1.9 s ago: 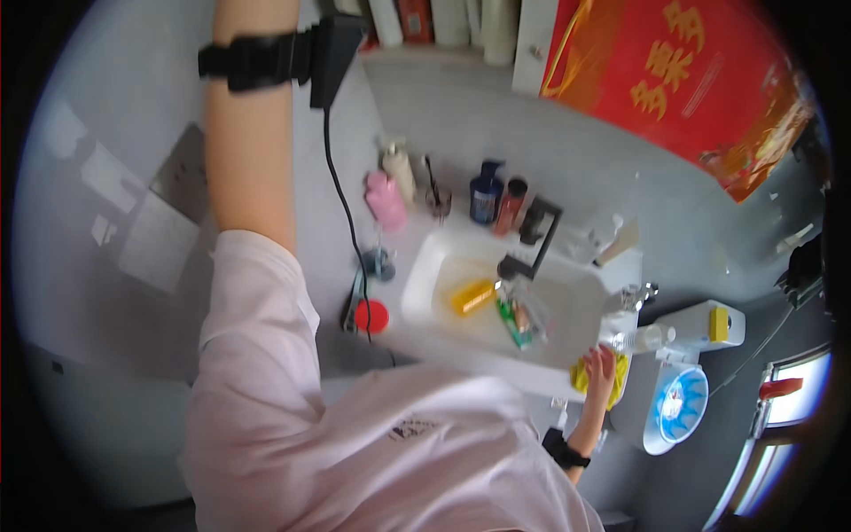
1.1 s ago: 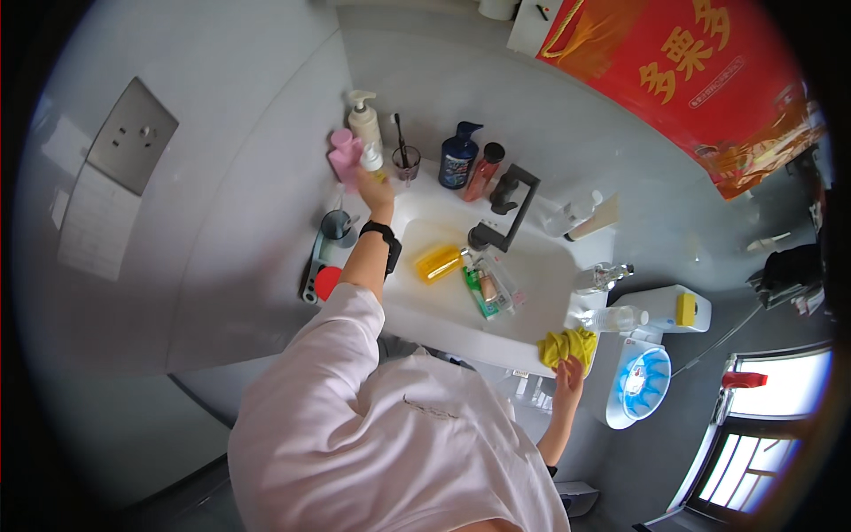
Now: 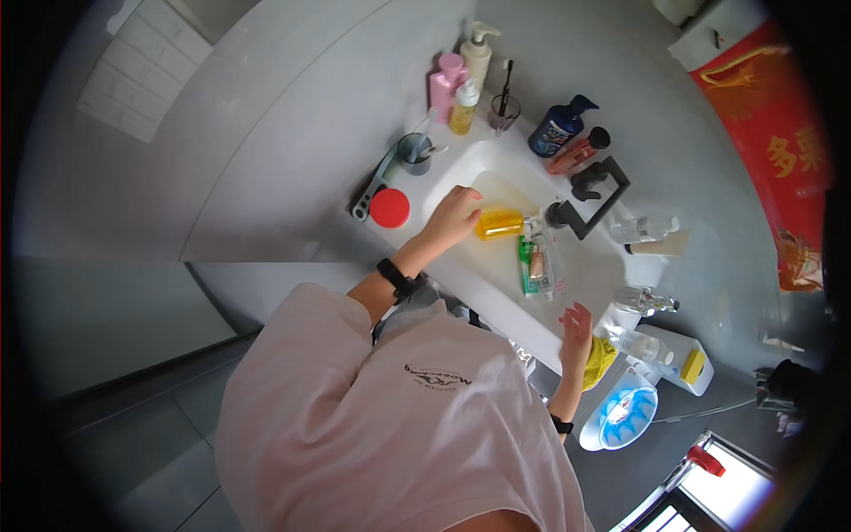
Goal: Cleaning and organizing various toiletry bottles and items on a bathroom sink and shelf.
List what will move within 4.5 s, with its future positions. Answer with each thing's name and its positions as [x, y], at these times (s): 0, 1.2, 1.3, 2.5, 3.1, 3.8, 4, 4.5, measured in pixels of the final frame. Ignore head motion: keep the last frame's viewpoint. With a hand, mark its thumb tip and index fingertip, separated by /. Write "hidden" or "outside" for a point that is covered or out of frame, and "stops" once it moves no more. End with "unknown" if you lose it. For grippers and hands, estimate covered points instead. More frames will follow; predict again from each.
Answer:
jar with red lid: [390, 207] outside outside hidden hidden hidden hidden hidden
small beige tube: [537, 263] hidden hidden hidden [533, 268] [514, 264] [516, 255] outside
left hand: [481, 216]/[476, 198] [563, 17]/outside outside unknown
right hand: [566, 315]/[576, 304] [527, 280]/[533, 271] [527, 282]/[533, 273] [563, 314]/[569, 304] [526, 284]/[544, 276] [516, 264]/[520, 261] [515, 260]/[523, 251] [551, 278]/[561, 271]

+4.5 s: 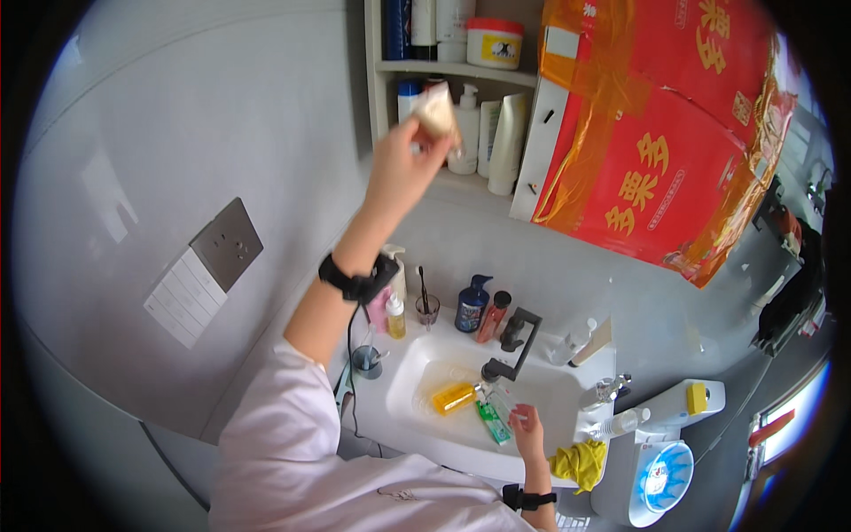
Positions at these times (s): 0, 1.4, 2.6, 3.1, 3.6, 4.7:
bunch of toothpaste tubes: [495, 415] [495, 415] [502, 414] [499, 419] [467, 431] [498, 405]
left hand: [458, 143]/[445, 136] [519, 42]/[500, 37] [395, 448]/[394, 444] [401, 443]/[397, 444] [399, 439]/[399, 441] [399, 434]/[397, 439]
right hand: [510, 417]/[517, 408] [524, 430]/[528, 424] [501, 425]/[521, 403] [500, 434]/[513, 417] [476, 443]/[476, 425] [521, 417]/[517, 401]

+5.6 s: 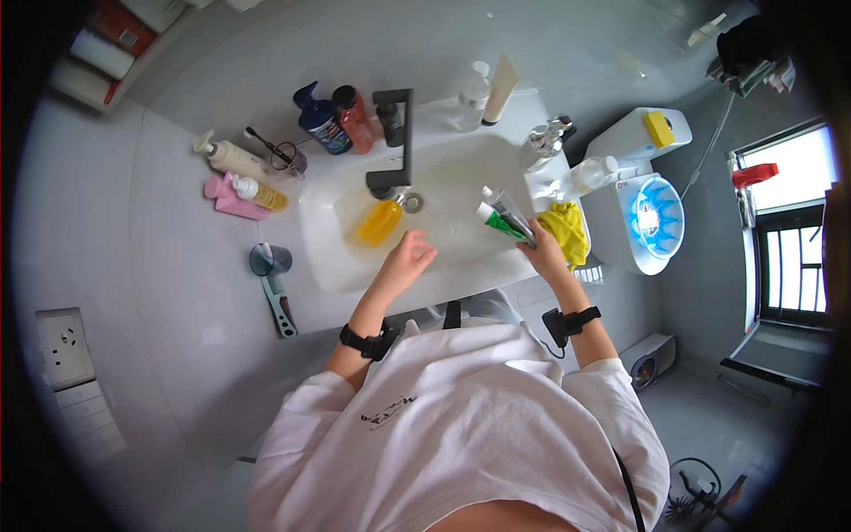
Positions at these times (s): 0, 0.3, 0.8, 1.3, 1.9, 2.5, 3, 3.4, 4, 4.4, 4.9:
bunch of toothpaste tubes: [507, 218] [541, 233] [634, 230] [610, 132] [492, 104] [497, 112] [509, 115] stops
white tube with black cap: [501, 89] [501, 89] [500, 88] [508, 94] [437, 237] [454, 228] [451, 237] [414, 261] [319, 329] [291, 335] [290, 322]
chrome pump dispenser: [545, 141] [545, 141] [545, 141] [545, 141] [545, 141] [545, 141] [541, 144] [542, 143] [478, 197] [334, 244] [260, 210]
left hand: [433, 253]/[425, 236] [476, 148]/[441, 119] [516, 100]/[497, 94] [502, 89]/[490, 101] [417, 251]/[414, 270] [436, 240]/[431, 256] [435, 246]/[430, 259] [403, 272]/[402, 288] [306, 344]/[312, 354] [280, 354]/[283, 352] [288, 339]/[285, 332]
right hand: [521, 246]/[525, 225] [559, 253]/[560, 232] [645, 256]/[650, 237] [626, 159]/[627, 140] [511, 108]/[505, 97] [517, 128]/[509, 100] [565, 131]/[552, 109] [561, 129]/[554, 116] [507, 168]/[496, 153] [339, 216]/[336, 199] [254, 196]/[256, 183]

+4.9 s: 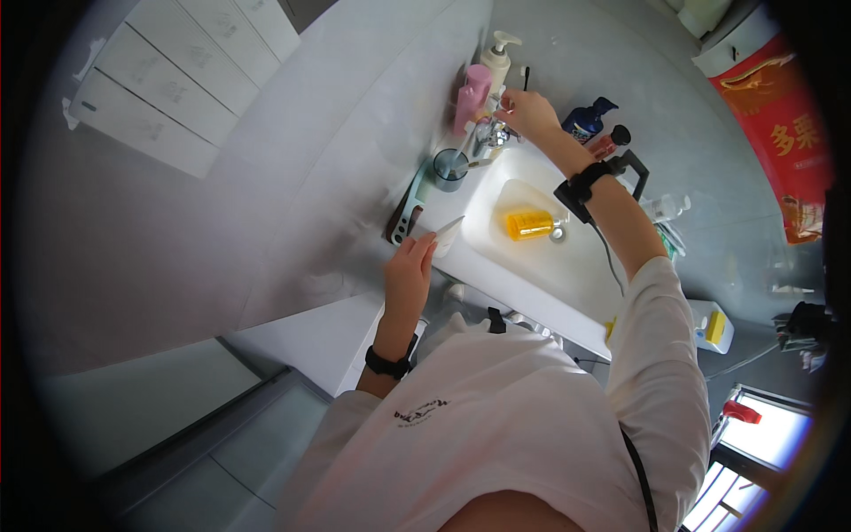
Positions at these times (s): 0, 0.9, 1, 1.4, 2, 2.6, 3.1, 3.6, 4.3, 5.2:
white tube with black cap: [445, 235] [444, 237] [443, 237] [437, 214] [463, 149] stops
chrome pump dispenser: [492, 130] [457, 123] stops
blue-gray cup with two toothbrushes: [449, 169] [449, 169] [451, 170] [484, 190] [557, 222] [626, 75] [474, 201] [438, 254] [441, 249] [612, 294]
clear pink cup with black toothbrush: [523, 119] [523, 119] [523, 119] [523, 119] [523, 119] [523, 119] [523, 119] [524, 120] [519, 172] [726, 293]
left hand: [433, 247]/[433, 239] [430, 249]/[432, 238] [429, 250]/[432, 237] [420, 217]/[423, 209] [449, 144]/[447, 142] [453, 160]/[433, 139] [496, 226]/[461, 167] [459, 280]/[430, 229] [452, 280]/[433, 223] [600, 319]/[612, 268]
right hand: [501, 117]/[509, 110] [467, 178]/[466, 158] [459, 197]/[456, 172] [489, 205]/[495, 200] [563, 242]/[568, 235] [648, 105]/[656, 92] [504, 224]/[501, 201] [516, 138]/[527, 119] [510, 190]/[514, 187] [715, 312]/[718, 310]

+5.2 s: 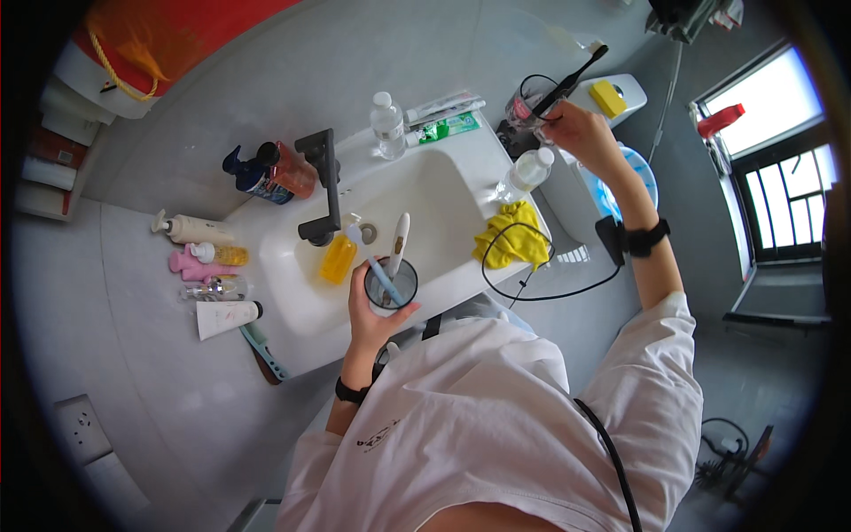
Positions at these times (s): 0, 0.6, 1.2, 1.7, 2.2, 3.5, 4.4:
blue-gray cup with two toothbrushes: [391, 285] [449, 165] [463, 137] stops
clear pink cup with black toothbrush: [532, 104] [493, 136] stops
clear plastic water bottle: [525, 174] [525, 174] [525, 174] [525, 174] [517, 177] [232, 208] [224, 226]
pair of teal and brown combs: [263, 354] [263, 354] [263, 354] [263, 354] [263, 354] [263, 354] [266, 334]
left hand: [418, 304]/[373, 259] [465, 180]/[430, 156] [478, 153]/[446, 128] [452, 217]/[421, 185] [368, 310]/[347, 295] [326, 394]/[311, 391] [298, 344]/[286, 351]
right hand: [551, 129]/[553, 122] [506, 151]/[504, 146] [503, 154]/[500, 144] [544, 208]/[557, 173] [505, 184]/[530, 156] [245, 214]/[249, 173] [391, 302]/[383, 290]

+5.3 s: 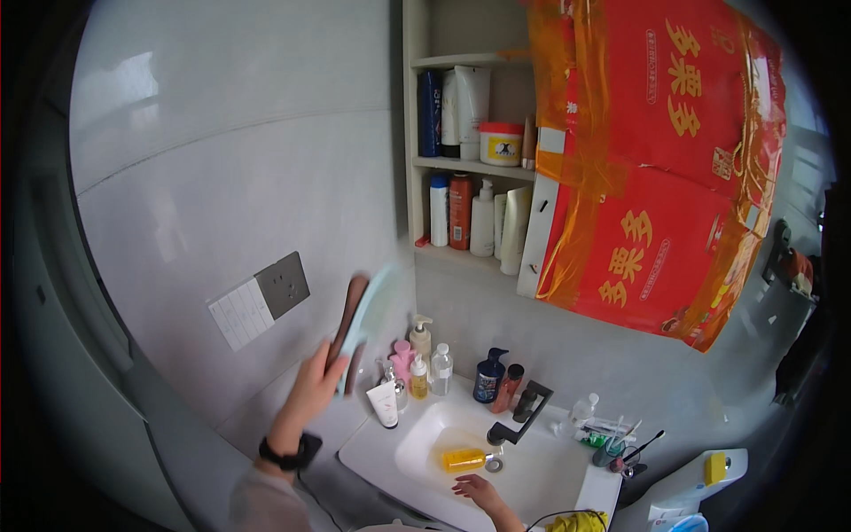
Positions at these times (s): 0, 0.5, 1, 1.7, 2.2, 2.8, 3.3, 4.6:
pair of teal and brown combs: [359, 322] [471, 11] [485, 36] hidden hidden hidden hidden hidden
yellow cleaning cloth: [577, 523] [577, 523] [577, 523] [577, 523] [577, 523] [593, 516] [588, 489] [439, 502]
left hand: [344, 358]/[338, 356] [447, 32]/[436, 28] [450, 45]/[454, 34] [434, 89]/[431, 69] [483, 436]/[494, 424] [448, 511]/[453, 499] outside/[487, 523] [353, 519]/[351, 506]
right hand: [460, 483]/[456, 480] [503, 475]/[497, 472] [520, 475]/[513, 472] [554, 498]/[554, 488] unknown

